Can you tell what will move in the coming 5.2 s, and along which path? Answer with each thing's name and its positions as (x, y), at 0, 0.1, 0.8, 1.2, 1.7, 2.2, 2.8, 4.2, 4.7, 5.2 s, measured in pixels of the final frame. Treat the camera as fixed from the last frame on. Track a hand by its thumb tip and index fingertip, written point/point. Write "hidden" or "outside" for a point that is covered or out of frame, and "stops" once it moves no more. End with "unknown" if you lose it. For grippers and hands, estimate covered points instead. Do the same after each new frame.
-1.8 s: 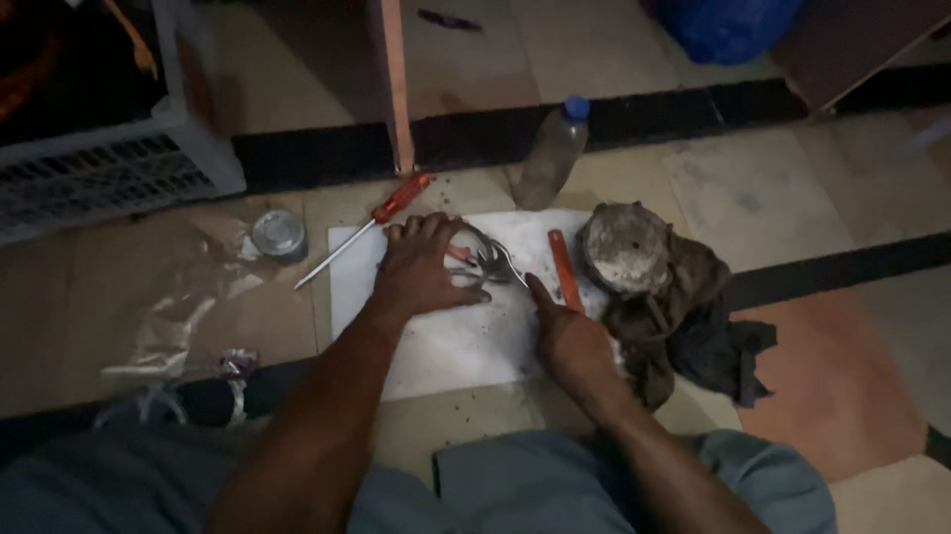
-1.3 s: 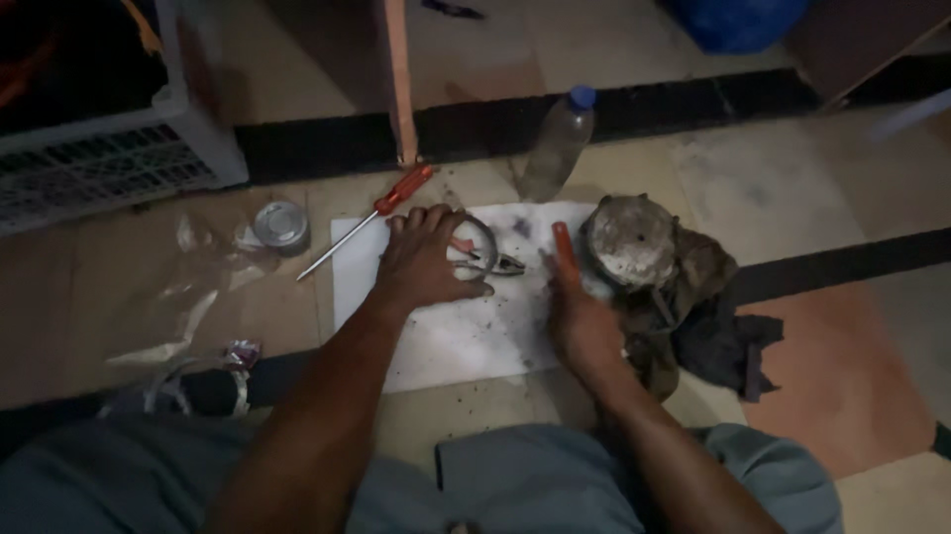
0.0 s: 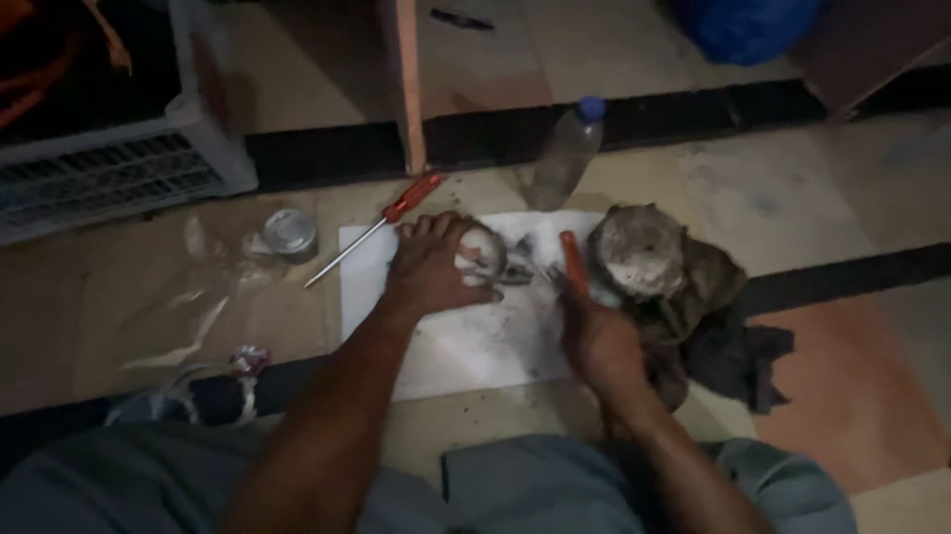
silver open-ended wrench: (562, 295) (571, 298) (550, 300) (545, 307) (581, 265) (545, 305) (545, 302) (578, 275) (582, 269) (591, 302)
grey metal ring: (473, 255) (471, 258) (472, 243) (471, 246) (477, 246) (471, 247) (472, 245) (475, 245) (473, 244) (467, 236)
left hand: (487, 305)/(466, 227) (491, 307)/(466, 224) (486, 296)/(456, 208) (494, 301)/(458, 208) (488, 301)/(464, 214) (487, 299)/(462, 213) (490, 299)/(463, 209) (488, 306)/(462, 219) (487, 301)/(466, 216) (495, 286)/(445, 208)
right hand: (567, 312)/(564, 274) (570, 310)/(572, 273) (556, 320)/(549, 277) (548, 320)/(531, 265) (573, 282)/(582, 244) (555, 314)/(547, 270) (565, 315)/(553, 272) (571, 296)/(568, 257) (579, 284)/(582, 257) (587, 313)/(594, 277)

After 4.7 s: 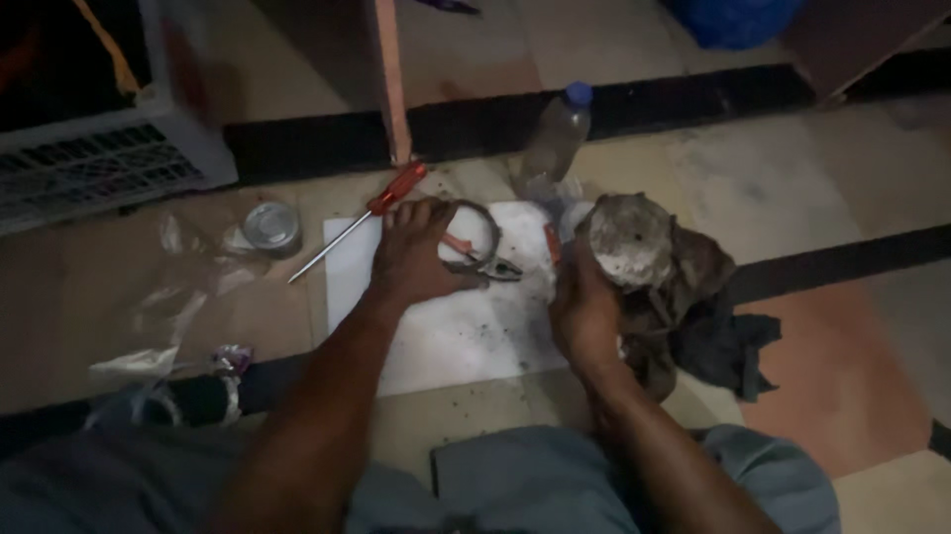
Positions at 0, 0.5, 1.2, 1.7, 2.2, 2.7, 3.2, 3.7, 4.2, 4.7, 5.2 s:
silver open-ended wrench: (574, 260) (583, 293) (567, 304) (551, 300) (543, 290) (587, 256) (537, 291) (575, 266) (542, 293) (573, 261) (542, 292)
left hand: (478, 292)/(456, 207) (486, 277)/(434, 198) (473, 283)/(440, 205) (478, 287)/(441, 207) stops
right hand: (571, 275)/(574, 247) (579, 303)/(586, 267) (570, 320)/(562, 288) (555, 319)/(551, 312) (554, 309)/(545, 267) (580, 279)/(587, 245) (553, 309)/(534, 265) (564, 275)/(569, 241) (552, 312)/(542, 268) (564, 272)/(572, 231) (555, 305)/(567, 251)

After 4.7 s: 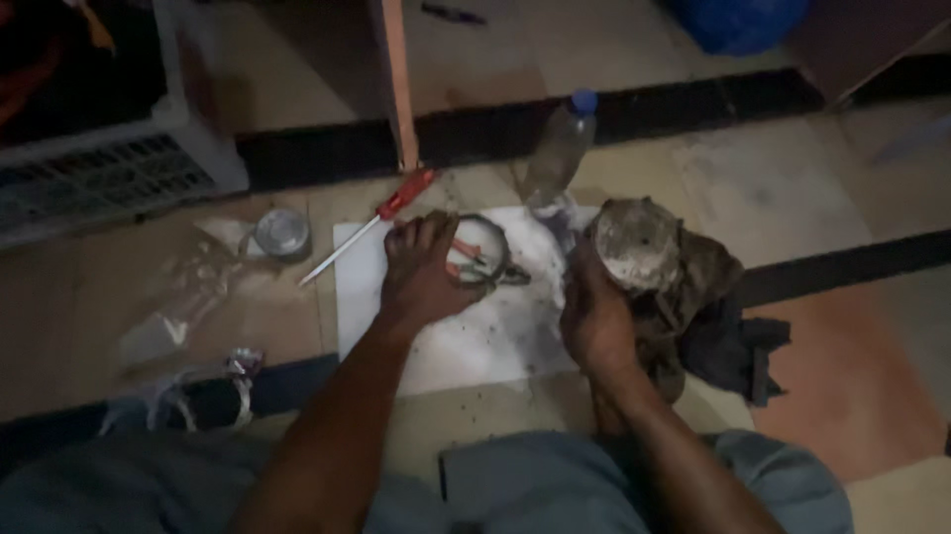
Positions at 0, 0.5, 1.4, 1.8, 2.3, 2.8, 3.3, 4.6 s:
silver open-ended wrench: (576, 268) (545, 299) (590, 269) (560, 296) (577, 268) (588, 276) (554, 300) (563, 306)
grey metal ring: (473, 251) (468, 253) (473, 253) (473, 252) (477, 249) (475, 252) (471, 249) (472, 230)
left hand: (485, 295)/(452, 218) (483, 299)/(451, 219) (487, 298)/(451, 221) (487, 295)/(453, 216) (491, 295)/(452, 219) (487, 300)/(452, 220) (492, 291)/(450, 215) (475, 283)/(455, 240)
right hand: (567, 280)/(575, 239) (558, 312)/(570, 258) (581, 279)/(592, 247) (561, 308)/(580, 257) (572, 289)/(576, 244) (580, 291)/(580, 282) (558, 318)/(552, 277) (545, 308)/(551, 290)

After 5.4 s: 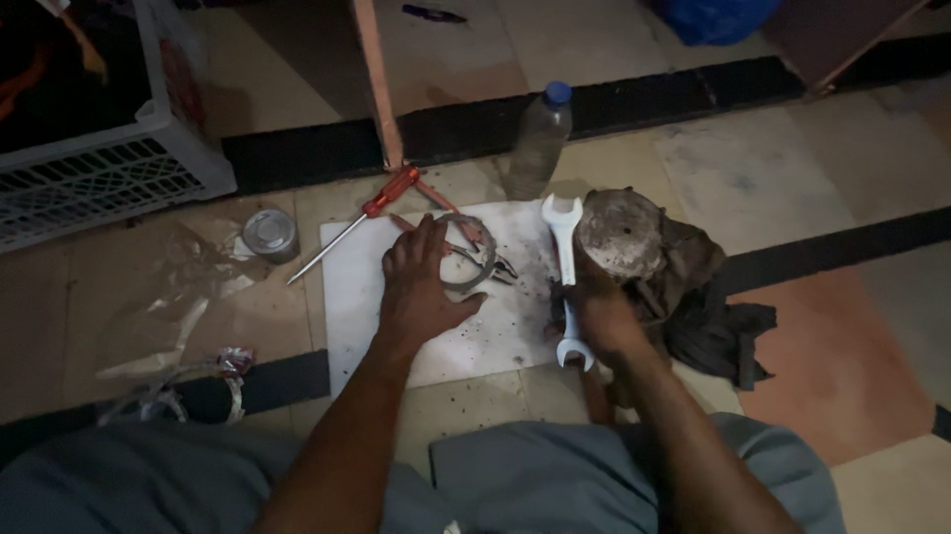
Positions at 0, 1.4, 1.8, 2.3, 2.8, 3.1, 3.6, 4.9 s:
silver open-ended wrench: (569, 280) (542, 282) (566, 252) (535, 291) (568, 254) (567, 259) (534, 287) (553, 278)
right hand: (566, 293)/(560, 263) (548, 287)/(552, 237) (559, 268)/(552, 252) (543, 299)/(525, 269) (562, 265)/(556, 240) (565, 272)/(562, 243) (559, 312)/(535, 268) (551, 281)/(540, 250)

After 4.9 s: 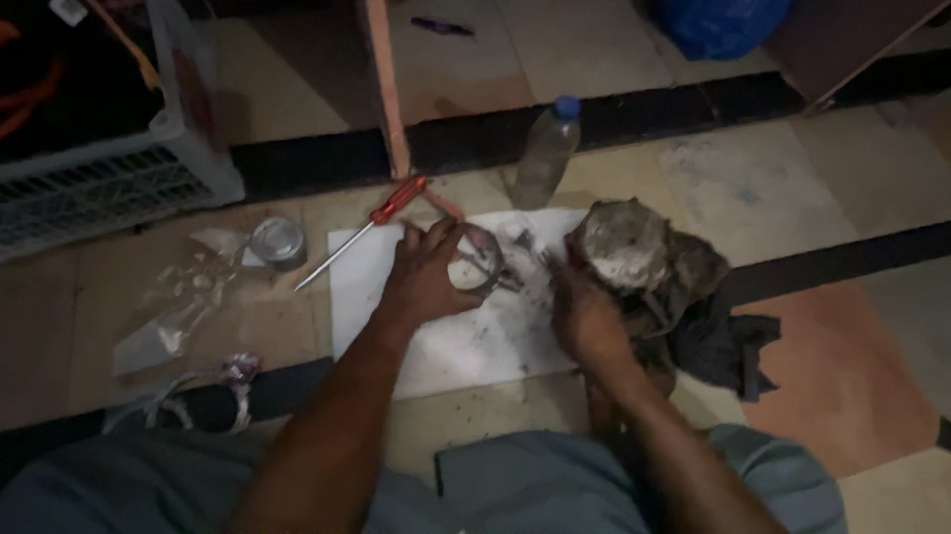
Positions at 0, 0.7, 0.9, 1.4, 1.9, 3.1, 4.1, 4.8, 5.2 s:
silver open-ended wrench: (562, 285) (567, 269) (541, 305) (592, 287) (581, 303) (550, 294) (547, 292) (570, 271) (581, 275)
left hand: (474, 306)/(459, 225) (475, 309)/(464, 226) (478, 306)/(465, 225) (495, 292)/(455, 232) (489, 302)/(467, 217) (476, 304)/(476, 235) stops
right hand: (560, 287)/(549, 257) (561, 283)/(562, 243) (552, 322)/(527, 280) (584, 292)/(590, 263) (578, 313)/(578, 275) (563, 317)/(543, 272) (556, 302)/(541, 263) (563, 279)/(557, 245) (574, 283)/(578, 250)

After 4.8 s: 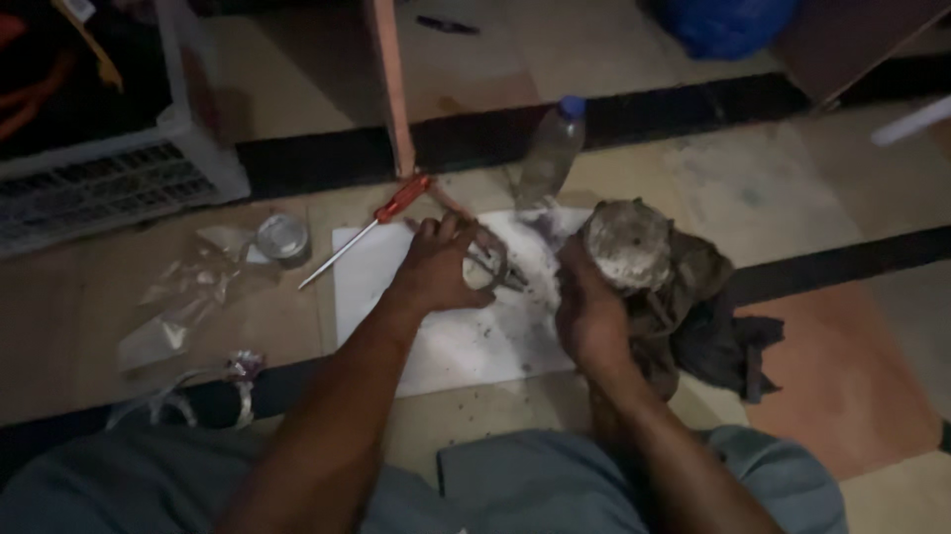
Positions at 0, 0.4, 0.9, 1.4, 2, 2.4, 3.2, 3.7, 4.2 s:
silver open-ended wrench: (574, 268) (585, 273) (560, 286) (558, 291) (549, 298) (568, 282) (568, 262) (557, 277) (558, 284)
left hand: (482, 305)/(477, 229) (483, 307)/(479, 231) (479, 301)/(480, 236) (482, 305)/(472, 223) (483, 306)/(474, 221) (484, 304)/(472, 219) (490, 297)/(450, 221) (494, 298)/(453, 221) (495, 297)/(458, 220)
right hand: (566, 277)/(561, 243) (578, 281)/(582, 248) (565, 301)/(549, 264) (563, 311)/(566, 283) (553, 320)/(539, 274) (562, 284)/(555, 251) (569, 285)/(570, 238) (548, 280)/(540, 241) (561, 295)/(549, 252)

